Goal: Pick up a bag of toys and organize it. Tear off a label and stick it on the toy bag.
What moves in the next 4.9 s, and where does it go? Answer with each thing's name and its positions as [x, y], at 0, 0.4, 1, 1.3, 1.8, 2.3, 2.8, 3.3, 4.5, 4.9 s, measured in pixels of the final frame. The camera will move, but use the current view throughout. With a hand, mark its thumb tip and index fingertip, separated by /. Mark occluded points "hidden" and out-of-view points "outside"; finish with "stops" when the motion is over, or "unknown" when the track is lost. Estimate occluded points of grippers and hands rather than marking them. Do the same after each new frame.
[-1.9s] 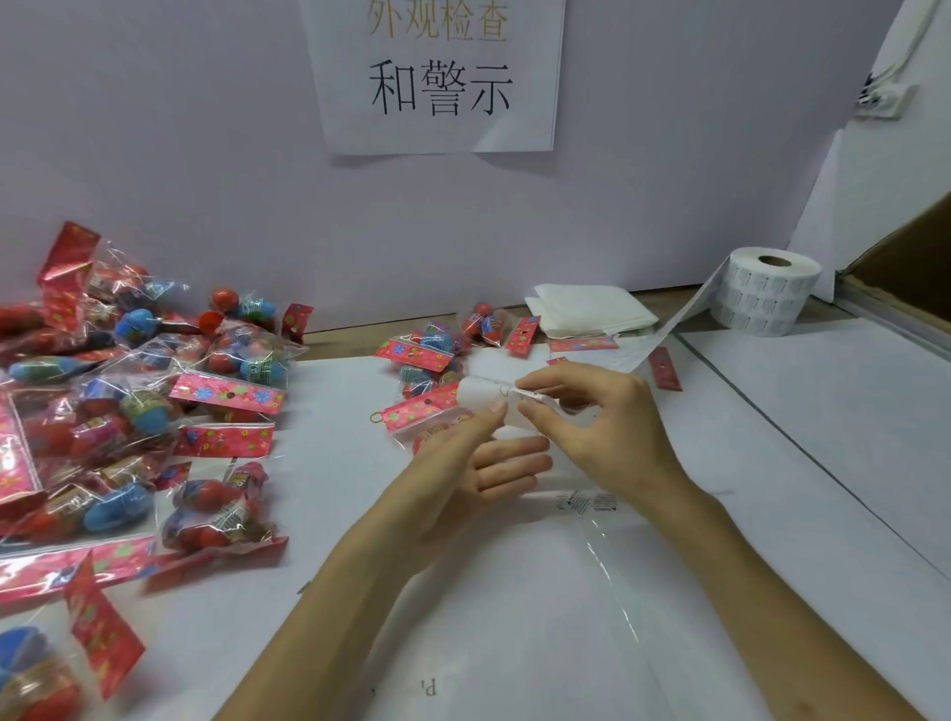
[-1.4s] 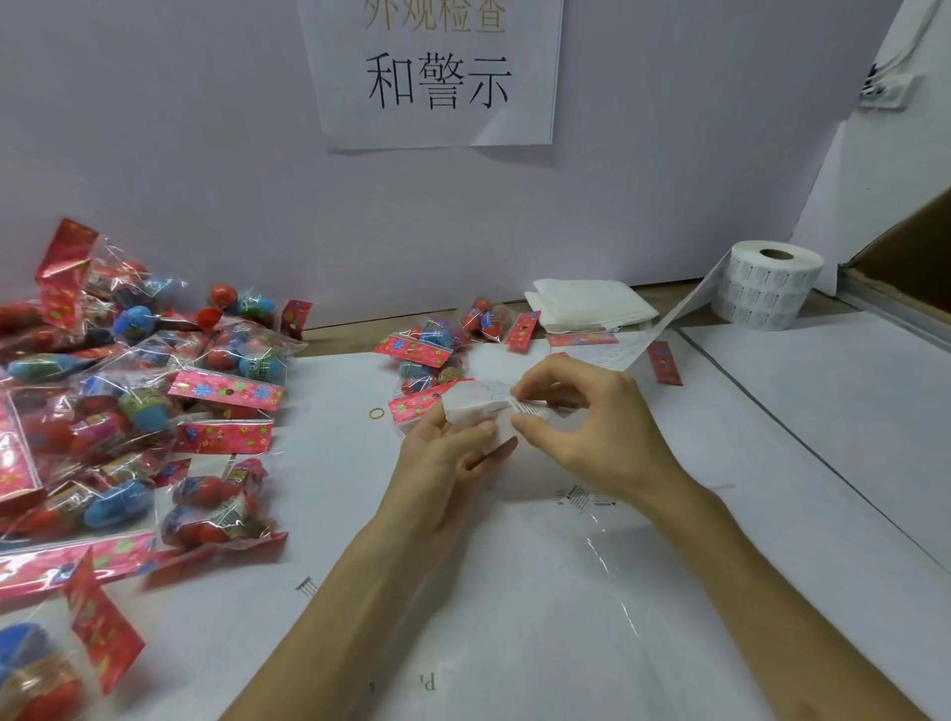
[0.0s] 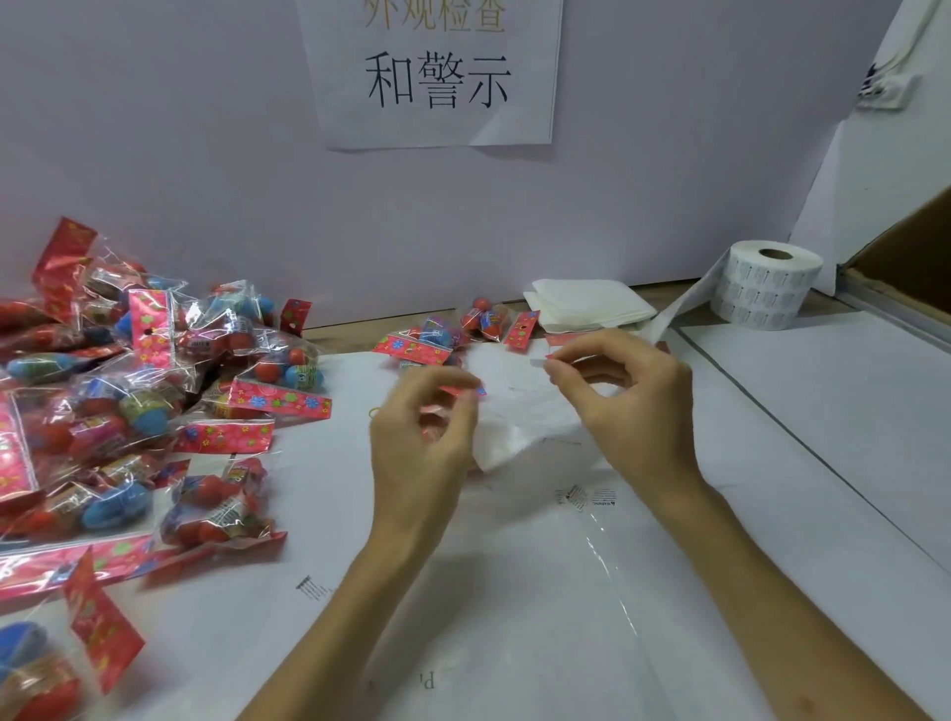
white strip of labels on a roll: [651, 330] [656, 395] stops
clear bag of red toy eggs with pink header: [443, 416] [443, 416] [443, 416] [457, 435] [458, 436] [459, 382] [429, 375] [401, 372] [386, 367] [384, 366]
small white sticker label: [541, 360] [513, 376] [516, 394] [528, 361] [537, 367] [531, 340] [541, 324] [469, 371] [463, 378] [452, 381]
left hand: [474, 394]/[483, 376] [506, 392]/[515, 377] [494, 395]/[520, 391] [429, 395]/[437, 378] [456, 412]/[396, 372] [462, 388]/[416, 358] [465, 387]/[462, 373] [440, 373]/[443, 362] [448, 379]/[423, 369] [440, 380]/[413, 371]
right hand: [553, 363]/[560, 363] [522, 387]/[528, 380] [523, 390]/[529, 387] [540, 364]/[538, 356] [535, 418]/[539, 361] [512, 383]/[535, 339] [551, 354]/[543, 327] [512, 392]/[469, 377] [500, 395]/[465, 382] [530, 390]/[510, 371]

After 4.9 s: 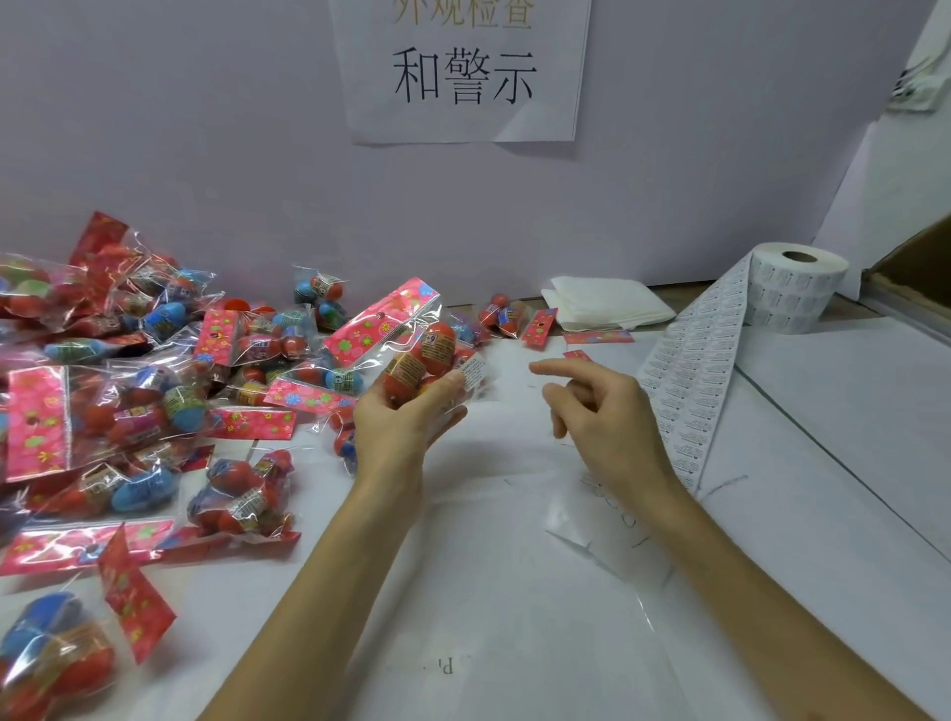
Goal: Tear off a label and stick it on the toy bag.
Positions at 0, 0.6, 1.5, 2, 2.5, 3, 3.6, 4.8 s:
clear bag of red toy eggs with pink header: [415, 355] [467, 360] [483, 368] stops
small white sticker label: [473, 375] [521, 384] [527, 401] stops
left hand: [462, 373]/[433, 363] [518, 390]/[495, 371] [513, 404]/[503, 380] [508, 403]/[497, 383] [505, 400]/[490, 382] [507, 401]/[496, 379] [513, 405]/[502, 380] [516, 395]/[505, 374]
right hand: [551, 386]/[531, 366] [517, 387]/[519, 377] [529, 388]/[523, 395] [508, 408]/[516, 386] [520, 393]/[515, 386] [527, 385]/[521, 386] [516, 393]/[522, 388] [524, 401]/[516, 380]

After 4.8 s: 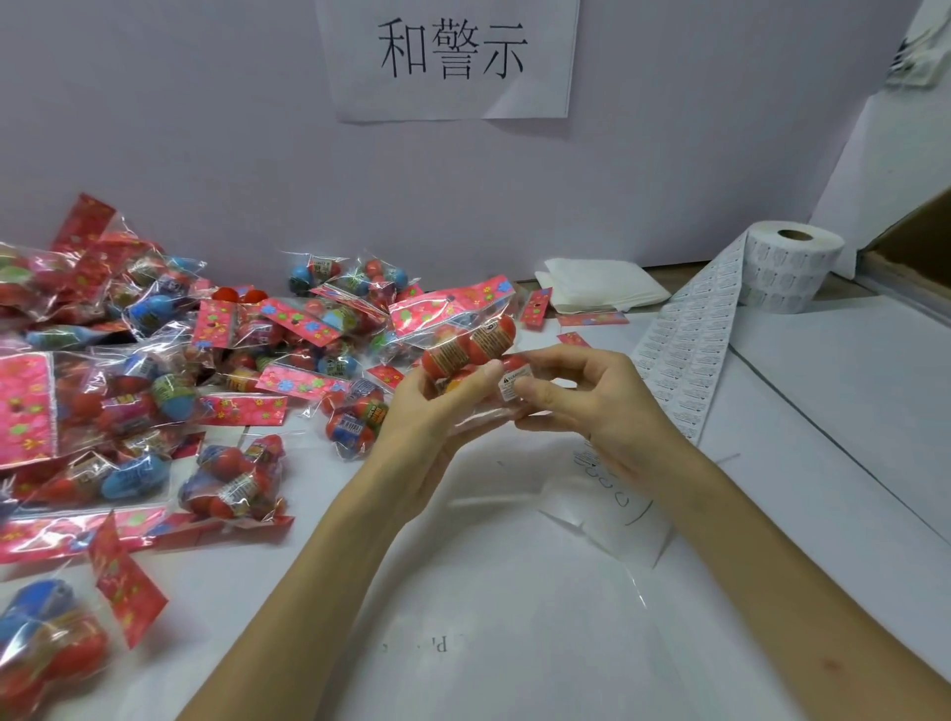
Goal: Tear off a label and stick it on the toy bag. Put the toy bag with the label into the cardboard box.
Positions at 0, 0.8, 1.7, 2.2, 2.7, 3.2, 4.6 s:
clear bag of red toy eggs with pink header: [468, 346] [462, 356] [460, 375] [451, 377] [457, 367] [447, 359] [498, 356]
small white sticker label: [514, 382] [506, 394] [506, 405] [494, 406] hidden hidden hidden
left hand: [507, 376]/[497, 356] [484, 391]/[477, 365] [471, 354]/[477, 368] [458, 356]/[456, 360] [459, 339]/[471, 362] [475, 371]/[474, 353] [496, 378]/[488, 373]
right hand: [515, 382]/[508, 361] [503, 390]/[504, 366] [512, 387]/[498, 391] [484, 424]/[483, 382] [496, 386]/[495, 377] [483, 418]/[475, 398] [542, 358]/[538, 364]

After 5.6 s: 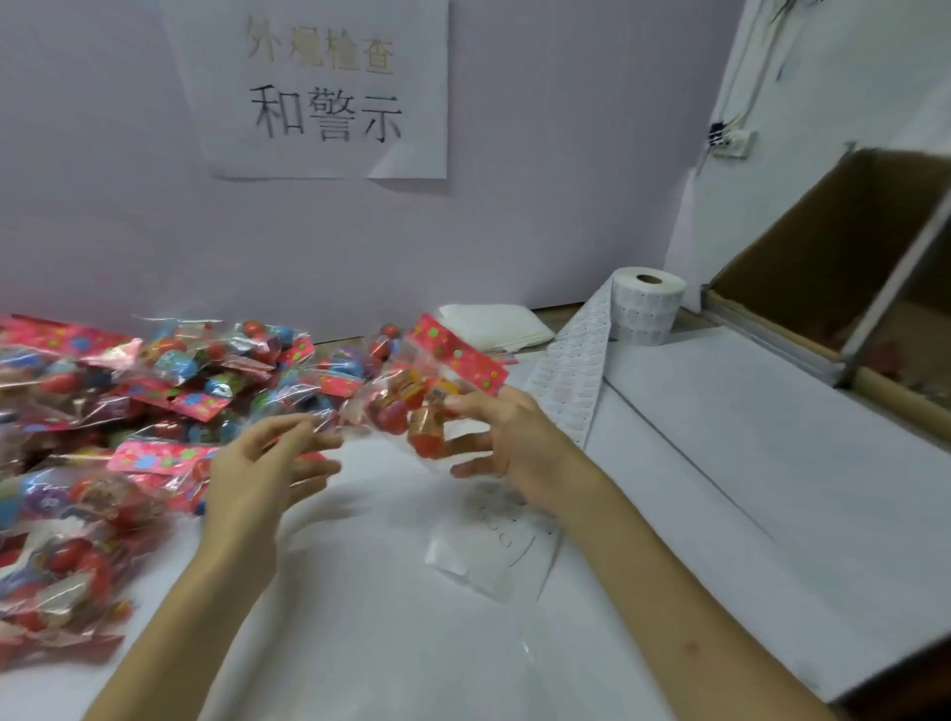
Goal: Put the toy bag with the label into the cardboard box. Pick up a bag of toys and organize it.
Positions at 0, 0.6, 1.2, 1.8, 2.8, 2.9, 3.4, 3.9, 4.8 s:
clear bag of red toy eggs with pink header: [422, 387] [797, 227] hidden hidden hidden hidden hidden hidden hidden
clear bag of multicolored toy eggs with pink header: [235, 484] [235, 484] [235, 484] [281, 459] [392, 451] [395, 454] [418, 452] [407, 448] [353, 439]
left hand: [313, 427]/[325, 421] [341, 447]/[357, 445] [377, 469]/[396, 473] [287, 466]/[264, 427] [396, 439]/[405, 428] [401, 445]/[407, 427] [446, 498]/[435, 469] [426, 491]/[423, 467] [369, 428]/[388, 431]
right hand: [439, 402]/[430, 399] [712, 309]/[698, 315] [469, 418]/[458, 418] [431, 497]/[426, 485] [408, 414]/[403, 435] [406, 423]/[402, 442] [433, 433]/[438, 432] [423, 432]/[421, 435] [401, 445]/[392, 430]

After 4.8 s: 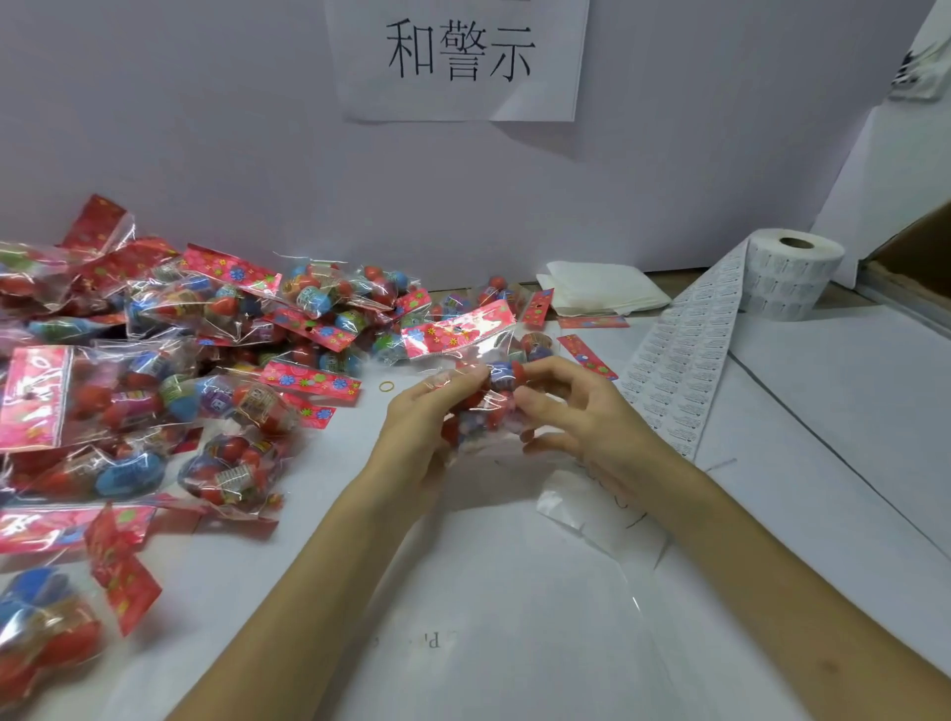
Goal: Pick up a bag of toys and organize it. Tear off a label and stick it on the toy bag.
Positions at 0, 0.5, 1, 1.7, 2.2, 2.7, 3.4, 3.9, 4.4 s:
white strip of labels on a roll: [676, 375] [676, 375] [676, 375] [676, 375] [676, 375] [676, 375] [667, 369] [655, 371] [639, 377]
clear bag of multicolored toy eggs with pink header: [478, 378] [502, 387] [510, 388] [470, 340] [524, 382] [479, 365] [431, 396] stops
left hand: [486, 371]/[500, 378] [513, 393]/[511, 384] [489, 363]/[515, 366] [497, 357]/[495, 346] [523, 399]/[535, 377] [454, 342]/[487, 350] [443, 373]/[383, 322] [549, 464]/[533, 431] [532, 453]/[527, 422]
right hand: [518, 391]/[506, 377] [528, 371]/[525, 383] [534, 370]/[534, 381] [497, 411]/[493, 368] [540, 358]/[532, 375] [519, 398]/[517, 365] [574, 477]/[559, 437] [555, 472]/[536, 428] [555, 506]/[527, 412]

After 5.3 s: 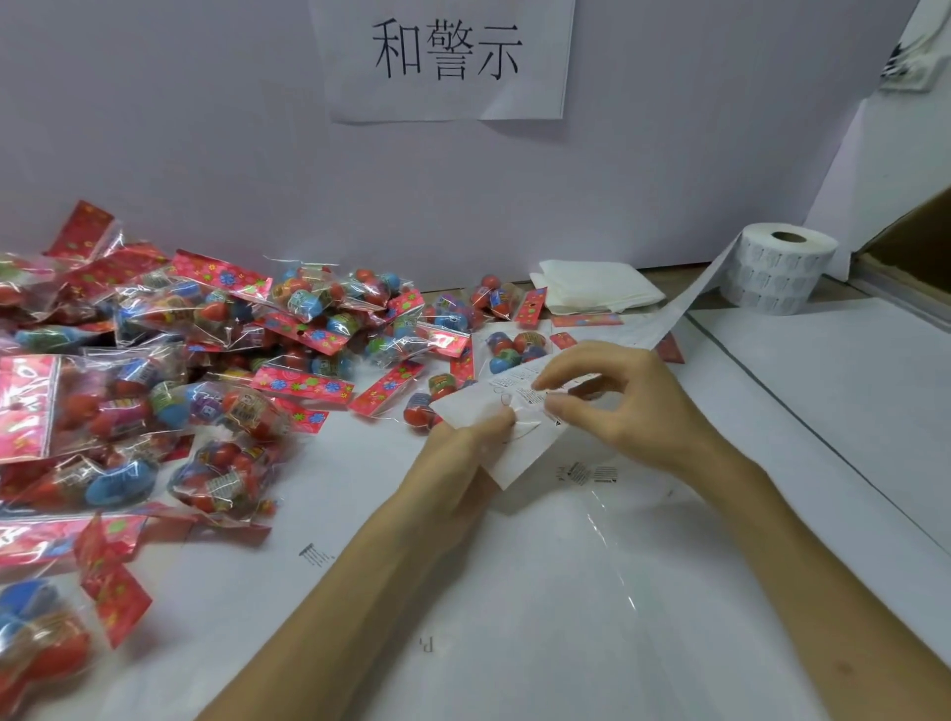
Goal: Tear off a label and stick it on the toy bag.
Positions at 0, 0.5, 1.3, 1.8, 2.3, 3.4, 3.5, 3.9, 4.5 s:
white strip of labels on a roll: [624, 336] [628, 340] [628, 341] [633, 333] [679, 324] stops
clear bag of multicolored toy eggs with pink header: [421, 398] [421, 398] [421, 398] [421, 398] [421, 398] [421, 398] [421, 398] [442, 399] [503, 394]
small white sticker label: hidden hidden [553, 413] [576, 385] [569, 354] [539, 369] [547, 355] [523, 339] [568, 359]
left hand: [513, 414]/[519, 396] [528, 414]/[536, 393] [542, 439]/[542, 396] [564, 454]/[565, 412] [534, 377]/[571, 377] [525, 363]/[529, 356] [492, 361]/[485, 345] [474, 405]/[446, 369] [528, 432]/[510, 363]
right hand: [547, 404]/[537, 390] [540, 430]/[551, 405] [555, 422]/[559, 413] [583, 386]/[579, 390] [574, 346]/[576, 349] [552, 366]/[558, 372] [560, 351]/[565, 357] [563, 343]/[533, 349] [534, 388]/[569, 358]

